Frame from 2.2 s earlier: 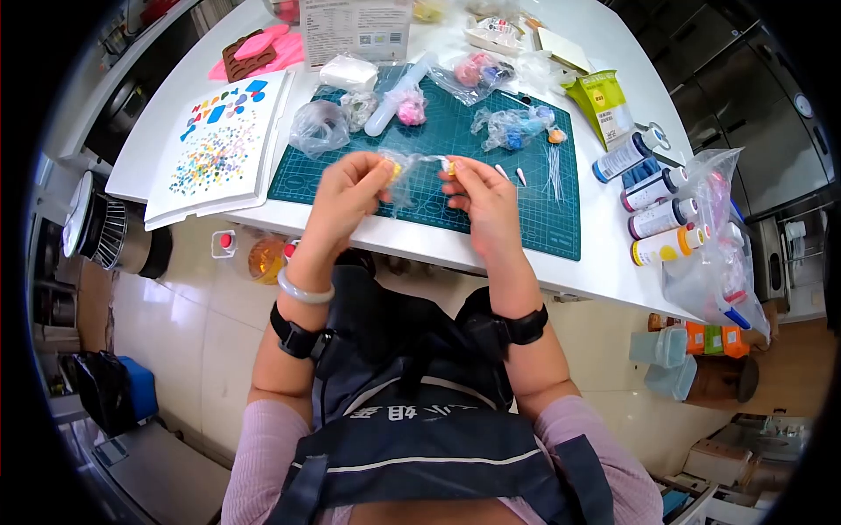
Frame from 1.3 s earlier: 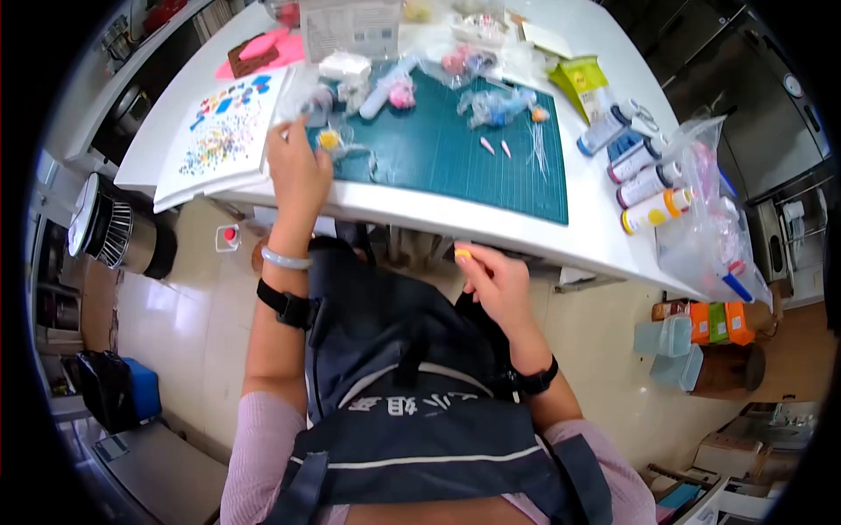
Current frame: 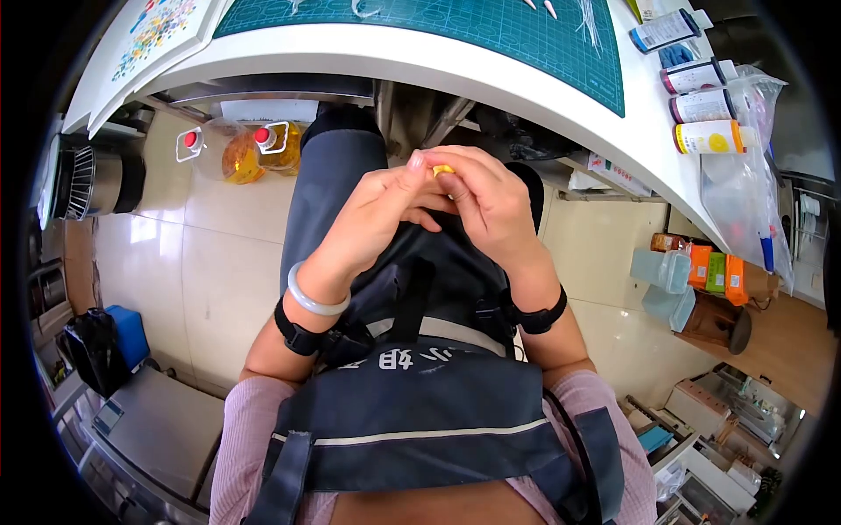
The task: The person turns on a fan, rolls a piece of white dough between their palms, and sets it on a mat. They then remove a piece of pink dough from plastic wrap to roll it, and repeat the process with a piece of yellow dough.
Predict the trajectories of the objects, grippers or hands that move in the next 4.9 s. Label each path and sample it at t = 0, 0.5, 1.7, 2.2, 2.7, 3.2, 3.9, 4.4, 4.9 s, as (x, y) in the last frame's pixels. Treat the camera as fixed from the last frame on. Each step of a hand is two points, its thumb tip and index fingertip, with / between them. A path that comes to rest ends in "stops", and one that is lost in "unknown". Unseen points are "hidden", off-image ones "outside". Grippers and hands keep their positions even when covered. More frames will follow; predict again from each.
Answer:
small piece of yellow dough: (443, 171) (436, 183) (435, 184) (438, 193) (427, 197) (436, 197) (450, 199) (443, 200) (443, 206)
left hand: (422, 149)/(455, 181) (420, 187)/(441, 198) (394, 164)/(464, 183) (415, 175)/(457, 207) (410, 180)/(445, 201) (380, 163)/(457, 205) (432, 193)/(451, 221) (438, 198)/(448, 211) (436, 210)/(436, 209)
right hand: (440, 170)/(435, 154) (437, 182)/(408, 159) (437, 171)/(426, 165) (437, 187)/(419, 177) (432, 186)/(412, 167) (427, 199)/(424, 184) (453, 195)/(424, 186) (458, 193)/(429, 182) (443, 210)/(436, 188)

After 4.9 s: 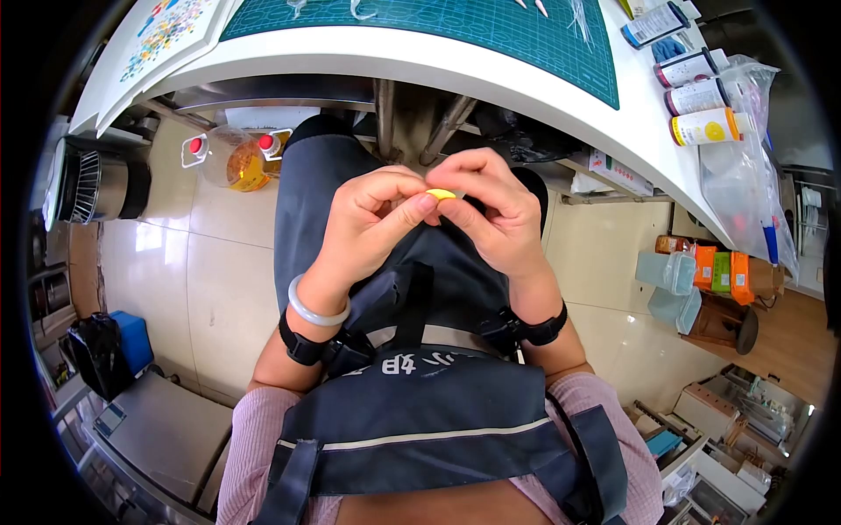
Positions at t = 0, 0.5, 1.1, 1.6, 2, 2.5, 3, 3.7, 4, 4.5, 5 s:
small piece of yellow dough: (440, 194) (438, 200) (301, 148) (316, 136) (363, 155) (432, 142) (457, 179) (405, 194) (407, 208) (408, 189) (405, 196)
small oval bit of yellow dough: hidden hidden (415, 1) outside stops
left hand: (433, 199)/(434, 198) (425, 191)/(439, 211) (290, 143)/(320, 163) (317, 141)/(314, 101) (353, 163)/(342, 100) (363, 151)/(375, 125) (370, 156)/(384, 139) (381, 182)/(394, 160) (388, 201)/(397, 176) (386, 182)/(388, 158) (386, 186)/(400, 179)
right hand: (440, 198)/(432, 176) (435, 206)/(433, 187) (406, 2)/(396, 10) (345, 60)/(325, 40) (369, 158)/(346, 133) (440, 152)/(408, 116) (474, 183)/(436, 157) (405, 204)/(403, 156) (397, 217)/(400, 168) (405, 196)/(404, 172) (403, 197)/(397, 167)

